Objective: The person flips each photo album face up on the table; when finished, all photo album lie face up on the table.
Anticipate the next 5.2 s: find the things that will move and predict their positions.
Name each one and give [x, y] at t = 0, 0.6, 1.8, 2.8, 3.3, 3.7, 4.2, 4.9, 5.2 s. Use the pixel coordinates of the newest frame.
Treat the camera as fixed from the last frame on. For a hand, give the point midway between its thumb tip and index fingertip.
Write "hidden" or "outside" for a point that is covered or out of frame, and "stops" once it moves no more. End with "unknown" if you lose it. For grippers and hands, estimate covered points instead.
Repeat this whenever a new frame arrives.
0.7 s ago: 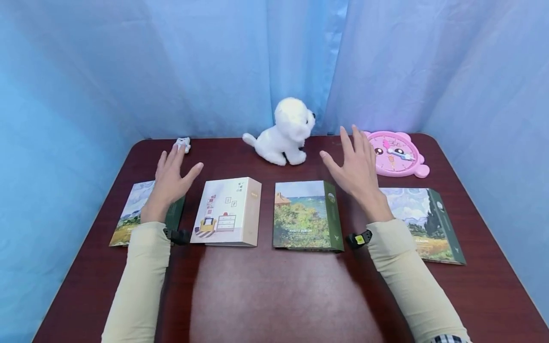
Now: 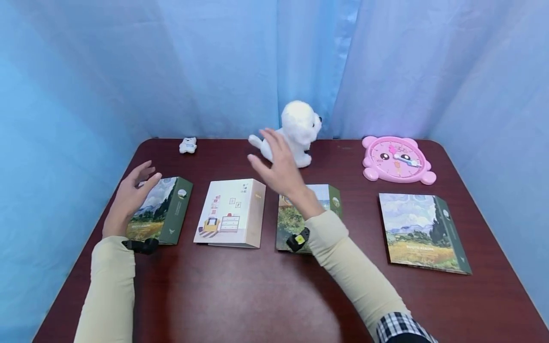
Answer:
wheat field and cypress photo album: [158, 211] [158, 211] [156, 210] [160, 202] [156, 193] [151, 193] [145, 195] [145, 202] [143, 205]
left hand: [160, 167] [133, 190] [147, 203] [160, 194] [154, 184] [145, 183] [137, 181] [133, 188] [130, 193]
right hand: [259, 143] [198, 185] [179, 213] [178, 199] [170, 185] [163, 188] [157, 203] [162, 212] [161, 217]

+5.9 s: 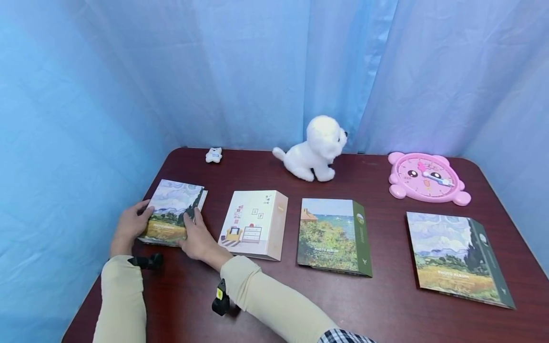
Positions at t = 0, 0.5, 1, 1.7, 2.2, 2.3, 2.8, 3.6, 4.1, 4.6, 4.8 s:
cream illustrated photo album: [254, 224] [254, 224] [254, 224] [254, 224] [252, 225] [252, 225] [254, 224] [256, 219] [258, 217] [262, 210] [256, 208]
left hand: [157, 201] [153, 190] [174, 186] [216, 195] [233, 206] [234, 206] [241, 209] [246, 209] [257, 204] [261, 191] [257, 187]
right hand: [186, 225] [195, 208] [224, 190] [265, 196] [274, 207] [275, 209] [277, 211] [276, 204] [282, 200] [280, 190] [272, 186]

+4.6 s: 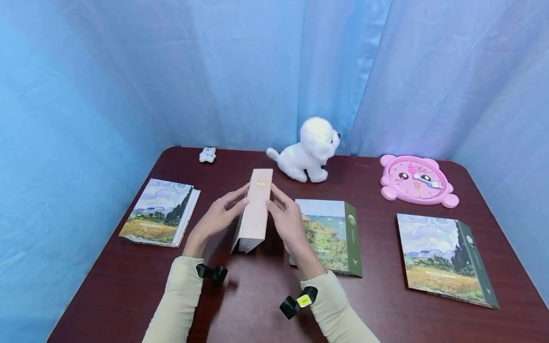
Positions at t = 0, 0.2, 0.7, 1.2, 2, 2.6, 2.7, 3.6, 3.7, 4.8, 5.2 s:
cream illustrated photo album: [255, 210] [248, 208] [231, 207] [224, 209] [218, 215] [216, 219] stops
left hand: [254, 192] [249, 188] [232, 185] [224, 186] [207, 198] [205, 205] [204, 205] [217, 186] [225, 188] [297, 213] [304, 217]
right hand: [273, 190] [265, 187] [248, 188] [238, 195] [237, 210] [236, 216] [235, 217] [254, 203] [263, 200] [347, 209] [349, 219]

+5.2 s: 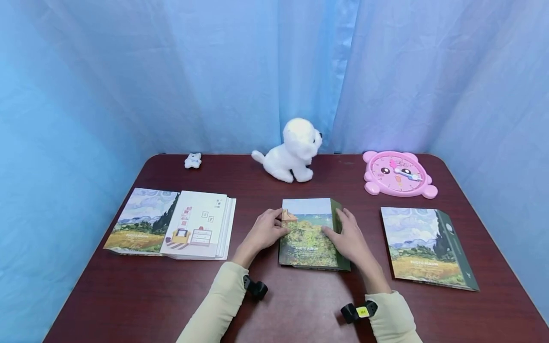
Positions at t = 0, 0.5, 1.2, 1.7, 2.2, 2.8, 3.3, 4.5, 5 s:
seaside cottage photo album: [314, 233] [316, 232] [318, 226] [327, 223] [319, 218] [295, 221] [290, 225] stops
left hand: [292, 217] [299, 218] [310, 213] [319, 209] [312, 193] [291, 194] [279, 203] [273, 211] [266, 200]
right hand: [335, 216] [338, 214] [343, 202] [343, 196] [331, 193] [310, 210] [305, 213] [301, 216] [317, 213]

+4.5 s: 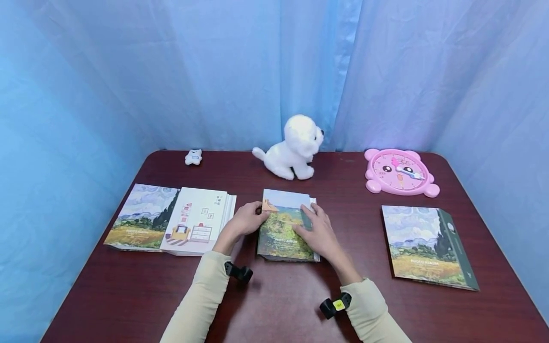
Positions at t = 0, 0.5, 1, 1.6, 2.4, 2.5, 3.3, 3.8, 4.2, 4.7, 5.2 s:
wheat field and cypress photo album: [427, 247] [427, 247] [427, 247] [427, 247] [426, 245] [426, 245] [418, 239] [422, 236] [420, 231] [406, 227] [380, 226]
left hand: [274, 209] [266, 198] [303, 200] [360, 223] [398, 242] [397, 246] [393, 243] [406, 244] [404, 230] [394, 212] [372, 205]
right hand: [301, 214] [317, 211] [356, 212] [411, 218] [455, 243] [454, 242] [452, 236] [457, 230] [447, 223] [420, 218] [394, 220]

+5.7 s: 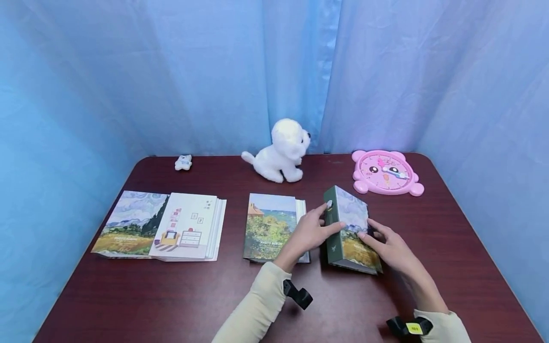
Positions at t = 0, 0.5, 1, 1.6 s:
left hand: [340, 210] [332, 214] [327, 217] [318, 218]

